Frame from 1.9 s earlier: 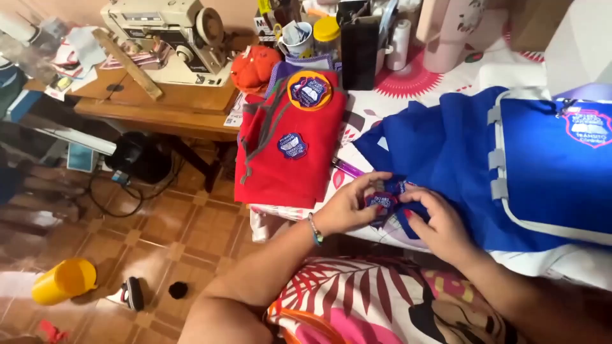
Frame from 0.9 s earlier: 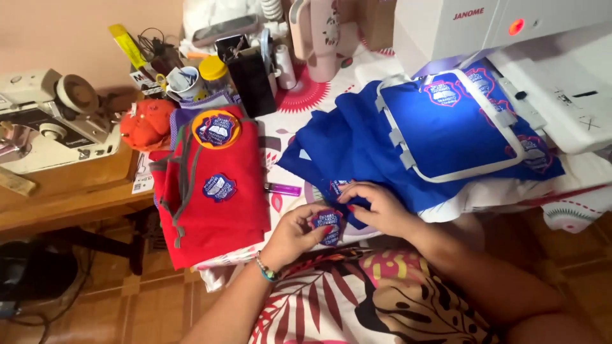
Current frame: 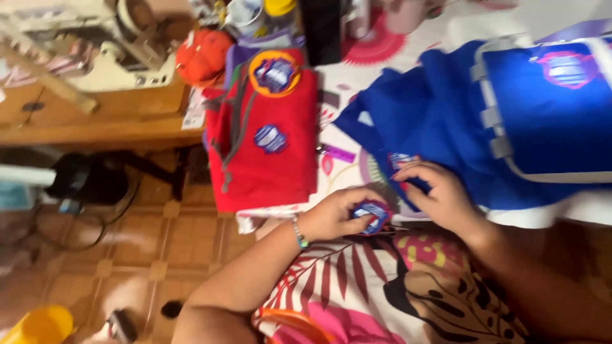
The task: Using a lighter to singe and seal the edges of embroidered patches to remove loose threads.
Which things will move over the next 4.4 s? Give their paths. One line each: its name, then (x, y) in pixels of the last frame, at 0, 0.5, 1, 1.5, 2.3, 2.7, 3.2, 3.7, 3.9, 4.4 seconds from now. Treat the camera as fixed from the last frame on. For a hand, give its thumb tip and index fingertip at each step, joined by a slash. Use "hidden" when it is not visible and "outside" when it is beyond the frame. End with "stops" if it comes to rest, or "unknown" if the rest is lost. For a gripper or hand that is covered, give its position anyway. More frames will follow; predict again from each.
blue embroidered shield patch with red border: (371, 216) (370, 229) (370, 217) (369, 177) (385, 143) (390, 139) (388, 137) (394, 146) stops
purple lighter: (337, 152) (332, 155) (357, 158) (395, 139) (429, 140) (433, 137) (432, 137) (439, 137) stops
left hand: (376, 218)/(389, 200) (380, 233)/(381, 225) (377, 224)/(382, 206) (371, 178)/(378, 164) (394, 143)/(391, 113) (398, 150)/(394, 121) (391, 152)/(391, 136) (397, 162)/(395, 154) (397, 164)/(396, 157) (382, 133)/(389, 137)
right hand: (407, 185)/(398, 180) (341, 164)/(338, 151) (368, 171)/(361, 155) (394, 147)/(396, 126) (411, 133)/(407, 135) (404, 132)/(405, 134) (404, 131)/(407, 135) (412, 131)/(416, 138) (414, 131)/(419, 140) (411, 126)/(417, 139)

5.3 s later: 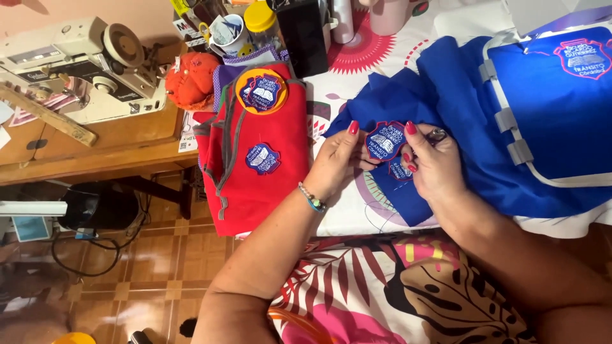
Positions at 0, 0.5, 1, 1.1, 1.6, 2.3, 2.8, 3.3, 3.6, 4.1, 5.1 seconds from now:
blue embroidered shield patch with red border: (385, 141) (387, 141) (387, 142) (387, 142) (382, 145) (361, 125) (363, 126) (365, 128) (366, 130) stops
purple lighter: (433, 139) (435, 137) (435, 136) (435, 136) (429, 138) (385, 159) (379, 155) (383, 153) (385, 151) (390, 150) (393, 157)
left hand: (355, 124)/(377, 142) (365, 133)/(374, 142) (368, 139)/(374, 141) (369, 138)/(374, 141) (386, 148)/(383, 144) (362, 135)/(352, 141) (362, 134)/(353, 139) (366, 138)/(353, 143) (365, 138)/(353, 144) (370, 142)/(356, 145) (357, 128)/(355, 133)
right hand: (408, 125)/(407, 138) (409, 124)/(407, 136) (408, 125)/(407, 137) (408, 125)/(408, 137) (401, 129)/(402, 138) (388, 139)/(381, 151) (386, 143)/(383, 149) (391, 140)/(384, 146) (395, 135)/(389, 142) (400, 131)/(393, 138) (399, 137)/(389, 151)

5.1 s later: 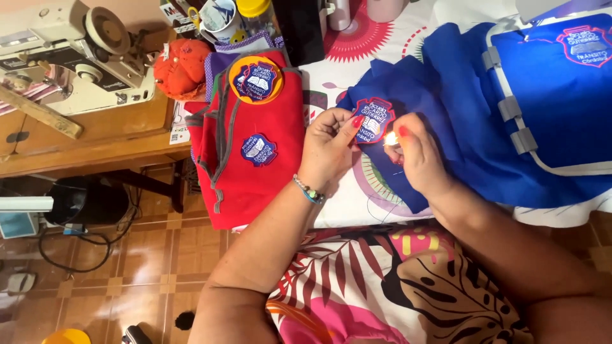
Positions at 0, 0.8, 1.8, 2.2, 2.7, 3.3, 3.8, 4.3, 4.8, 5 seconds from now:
blue embroidered shield patch with red border: (371, 121) (374, 123) (376, 123) (385, 136) (385, 132) (384, 131) (365, 135) (365, 128) (357, 119) (358, 118)
purple lighter: (395, 147) (393, 139) (406, 128) (419, 125) (422, 128) (424, 129) (401, 146) (404, 145) (399, 146) (394, 147)
left hand: (359, 117)/(356, 123) (363, 121)/(359, 125) (365, 121)/(361, 125) (378, 132)/(372, 131) (384, 147)/(380, 144) (375, 140)/(376, 134) (363, 120)/(364, 121) (377, 136)/(367, 115) (366, 125)/(344, 89) (363, 127)/(346, 111)
right hand: (402, 127)/(391, 141) (401, 125)/(394, 130) (425, 112)/(411, 115) (385, 132)/(395, 109) (395, 123)/(401, 120) (394, 125)/(402, 121) (371, 158)/(381, 144) (373, 153)/(384, 146) (403, 124)/(397, 138) (402, 126)/(397, 136)

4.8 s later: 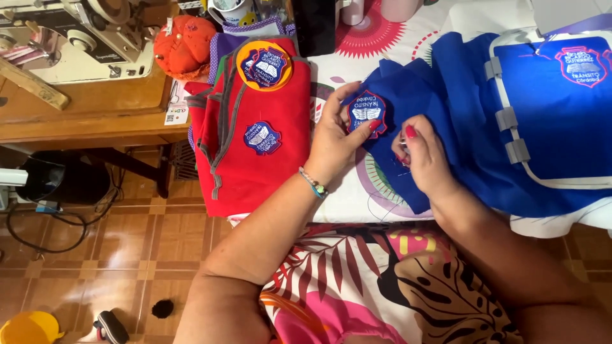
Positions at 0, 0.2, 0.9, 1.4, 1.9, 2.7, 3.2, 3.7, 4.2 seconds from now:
blue embroidered shield patch with red border: (366, 114) (368, 113) (388, 117) (391, 121) (384, 120) stops
purple lighter: (404, 145) (400, 145) (402, 147) (402, 145) (413, 131) (405, 147) (393, 143) (402, 142) (407, 140)
left hand: (375, 120)/(356, 83) (372, 123)/(356, 105) (378, 126)/(381, 114) (380, 127)/(385, 117) (375, 124)/(371, 132) (367, 117)/(368, 116) stops
right hand: (412, 123)/(403, 137) (411, 126)/(403, 135) (407, 125)/(397, 138) (405, 123)/(392, 141) (423, 117)/(405, 117) (410, 124)/(397, 136) (402, 126)/(391, 132) (409, 122)/(398, 128) (419, 122)/(409, 125)

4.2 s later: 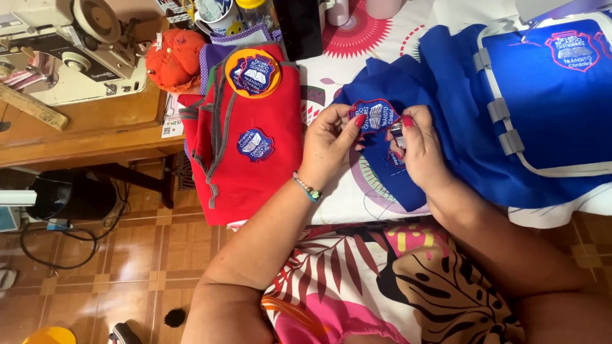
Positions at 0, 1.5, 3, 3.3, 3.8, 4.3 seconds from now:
purple lighter: (399, 137) (423, 126) (412, 132) (400, 145) (390, 138) (390, 144)
left hand: (360, 118)/(360, 116) (377, 132)/(372, 141) (367, 124)/(370, 120) (364, 123)/(366, 122) (360, 122)/(361, 118) (362, 124)/(361, 120)
right hand: (409, 119)/(400, 122) (392, 123)/(397, 126) (383, 133)/(391, 136) (401, 116)/(393, 126) (402, 127)/(396, 127) (401, 127)/(396, 132)

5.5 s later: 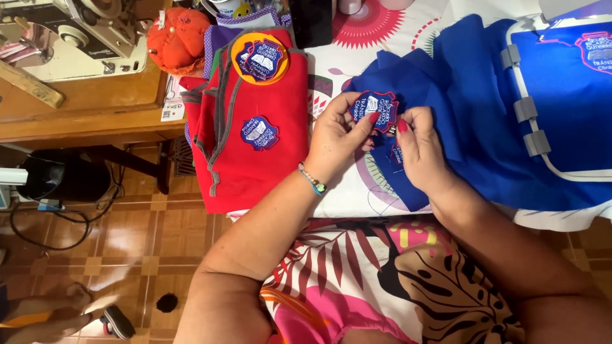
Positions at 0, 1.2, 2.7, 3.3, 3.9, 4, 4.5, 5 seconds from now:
blue embroidered shield patch with red border: (374, 111) (376, 114) (394, 107) (387, 111) (389, 110) (389, 111) (388, 111) (382, 110)
purple lighter: (393, 133) (401, 130) (434, 119) (433, 124) (437, 120) (435, 121) (435, 121) (403, 139)
left hand: (374, 116)/(370, 100) (377, 120)/(373, 104) (387, 125)/(385, 137) (387, 124)/(383, 121) (380, 122)/(383, 114) (379, 121)/(384, 113) (378, 121)/(382, 116) (369, 112)/(371, 114)
right hand: (405, 124)/(404, 126) (413, 117)/(410, 122) (406, 117)/(411, 116) (407, 115)/(407, 121) (411, 110)/(408, 117) (409, 113)/(406, 118) (409, 113)/(407, 116) (414, 117)/(404, 130)

